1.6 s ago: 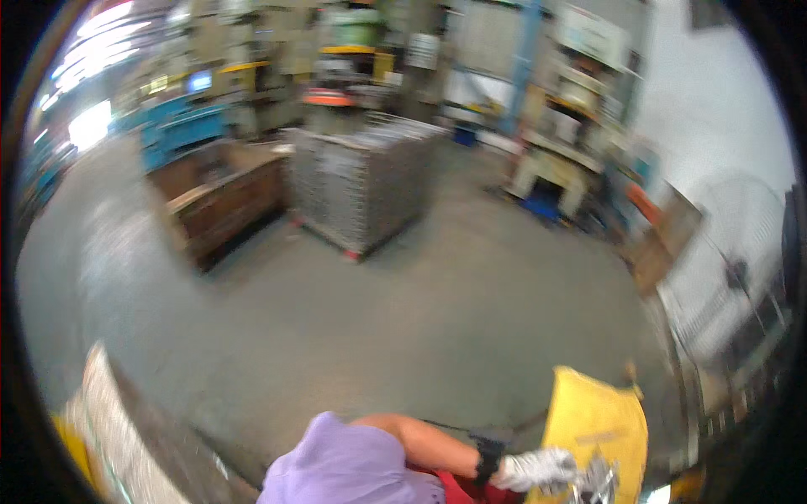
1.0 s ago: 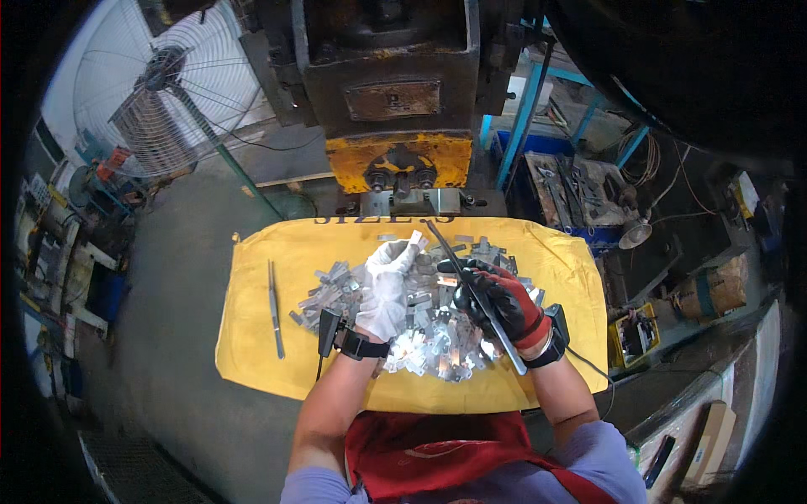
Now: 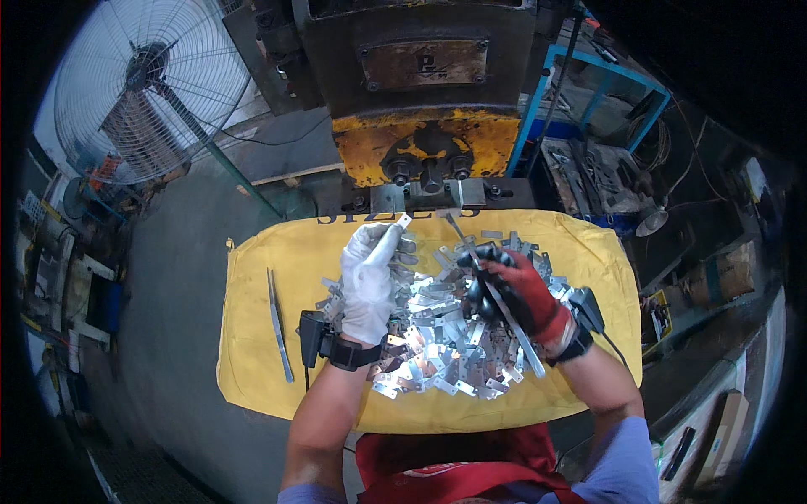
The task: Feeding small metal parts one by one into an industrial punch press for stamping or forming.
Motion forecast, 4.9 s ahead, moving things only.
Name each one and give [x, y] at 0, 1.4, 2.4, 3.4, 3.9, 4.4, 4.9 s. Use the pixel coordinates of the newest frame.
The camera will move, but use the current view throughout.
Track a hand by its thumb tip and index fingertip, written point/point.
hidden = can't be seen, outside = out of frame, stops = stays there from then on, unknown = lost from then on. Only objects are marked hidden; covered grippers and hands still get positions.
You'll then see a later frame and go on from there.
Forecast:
long steel tweezers: [497, 297] [494, 270] [503, 281] [473, 297] [480, 288] [465, 263] [486, 274]
small metal plate with holes: hidden [417, 236] [418, 235] [404, 227] [423, 214] [425, 191] hidden
left hand: [401, 230]/[401, 234] [413, 237]/[413, 241] [411, 238]/[414, 240] [392, 233]/[393, 235] [384, 224]/[396, 233] stops
right hand: [481, 265]/[465, 266] [487, 236]/[466, 234] [489, 244]/[469, 242] [466, 272]/[445, 276] [467, 257]/[450, 258] [455, 220]/[437, 226] [487, 236]/[461, 242]

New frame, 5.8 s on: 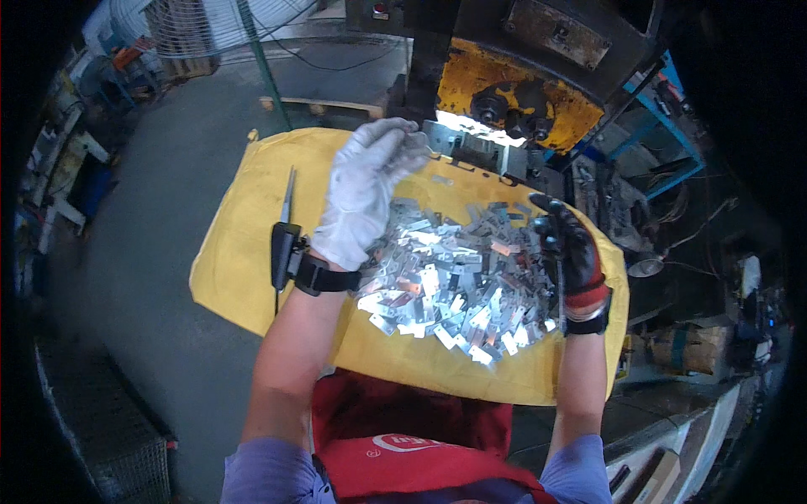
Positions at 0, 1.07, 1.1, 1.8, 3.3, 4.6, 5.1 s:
long steel tweezers: [560, 271] [556, 257] [556, 256] [556, 254] [527, 248] [512, 283] [494, 258]
left hand: [393, 141]/[405, 133] [443, 221]/[416, 188] [445, 220]/[420, 187] [418, 197]/[410, 179] [478, 220]/[475, 205] [478, 248]/[492, 231] [480, 231]/[488, 228]
right hand: [568, 213]/[540, 201] [574, 226]/[548, 216] [574, 226]/[548, 216] [571, 223]/[547, 213] [545, 211]/[527, 203] [492, 250]/[483, 237] [487, 234]/[492, 212]

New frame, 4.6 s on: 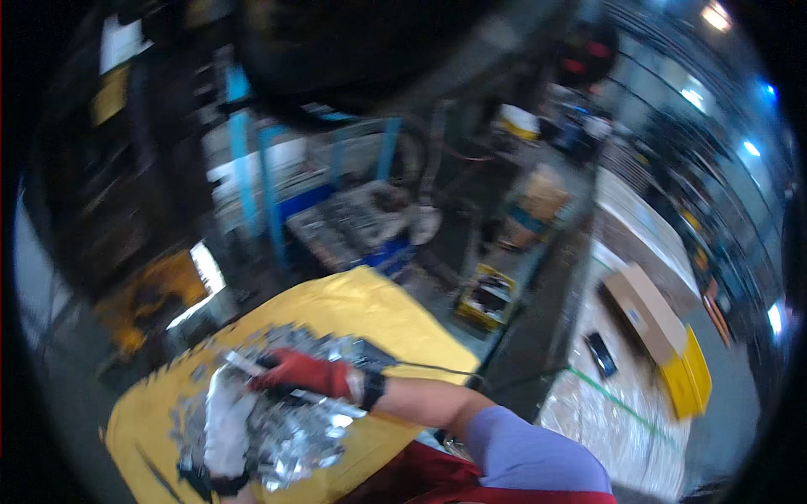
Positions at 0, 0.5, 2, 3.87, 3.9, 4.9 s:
long steel tweezers: [296, 388] [275, 380] [277, 385] [340, 439] [340, 442] hidden
left hand: [249, 393]/[246, 371] [236, 383]/[242, 373] [213, 394]/[208, 369] [211, 400]/[210, 372] [210, 403]/[210, 372] [221, 395]/[220, 370]
right hand: [253, 388]/[248, 380] [246, 376]/[244, 351] [247, 371]/[245, 371] [379, 447]/[301, 425] [372, 455]/[297, 434] outside

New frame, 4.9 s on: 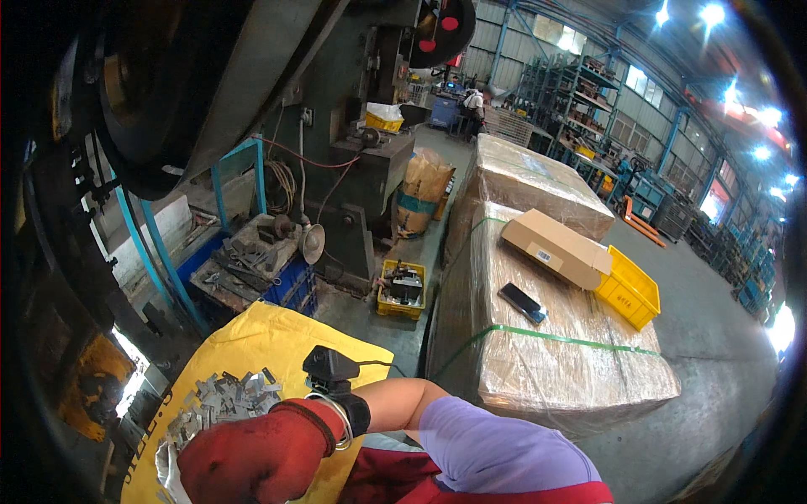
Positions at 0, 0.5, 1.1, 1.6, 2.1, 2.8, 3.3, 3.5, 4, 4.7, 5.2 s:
long steel tweezers: hidden hidden hidden hidden [209, 446] [215, 443] [224, 422] [220, 456] [225, 452] [197, 419] [212, 413]
small metal plate with holes: hidden hidden hidden hidden hidden hidden [151, 422] [146, 447] [160, 444] [136, 405] hidden
left hand: [185, 464]/[175, 441] [186, 458]/[179, 441] [180, 449]/[180, 439] [168, 448]/[173, 441] [159, 461]/[134, 438] [168, 459]/[158, 443] [154, 438]/[154, 431] [149, 457]/[146, 451] [157, 453]/[157, 448] [159, 451]/[153, 441] [164, 452]/[160, 441]

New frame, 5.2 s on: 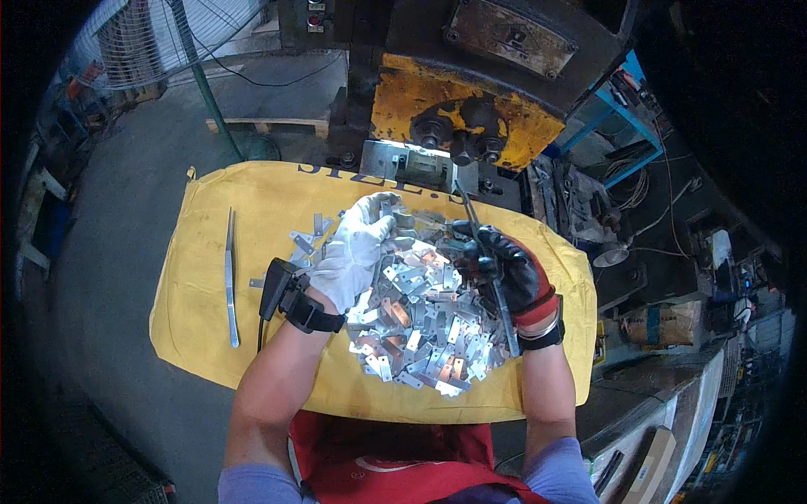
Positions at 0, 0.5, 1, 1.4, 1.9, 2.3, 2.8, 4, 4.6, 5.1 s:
long steel tweezers: [489, 268] [485, 267] [467, 238] [468, 271] [456, 275] [455, 285] [467, 246] [445, 283] [471, 245] [480, 233]
small metal plate with holes: hidden [416, 224] [415, 211] [401, 200] [390, 186] [400, 198] [426, 164] hidden hidden hidden
small metal plate with holes: hidden hidden hidden hidden hidden hidden hidden [398, 196] [426, 164] [425, 162]
left hand: [391, 213]/[398, 202] [411, 227]/[415, 223] [403, 216]/[413, 210] [391, 204]/[398, 198] [377, 193]/[381, 186] [386, 195]/[387, 192] [387, 208]/[388, 190] [389, 197]/[393, 196] stops
right hand: [503, 227]/[465, 225] [487, 231]/[460, 225] [473, 204]/[445, 197] [472, 240]/[446, 234] [458, 250]/[434, 247] [448, 260]/[426, 253] [462, 209]/[440, 211] [437, 252]/[420, 252] [465, 208]/[442, 210] [479, 214]/[456, 204]

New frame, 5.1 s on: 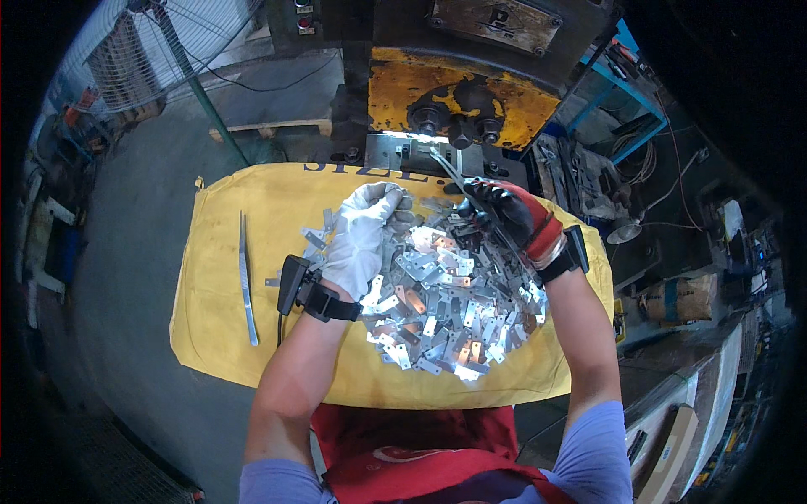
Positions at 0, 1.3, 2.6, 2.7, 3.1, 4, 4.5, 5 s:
long steel tweezers: [488, 217] [477, 255] [511, 264] [510, 264] [485, 264] [468, 275] [459, 268] [469, 261]
small metal plate with holes: hidden hidden hidden hidden [398, 193] [406, 193] [398, 184] [420, 174]
left hand: [397, 193]/[400, 191] [423, 212]/[428, 211] [431, 227]/[427, 217] [429, 223]/[424, 215] [403, 200]/[404, 195] [394, 196]/[397, 194] [387, 188]/[392, 189] [379, 180]/[383, 178]
right hand: [486, 198]/[462, 189] [474, 227]/[455, 222] [509, 217]/[489, 212] [508, 218]/[488, 212] [484, 239]/[462, 234] [462, 262]/[447, 254] [449, 246]/[436, 241] [459, 226]/[443, 225]

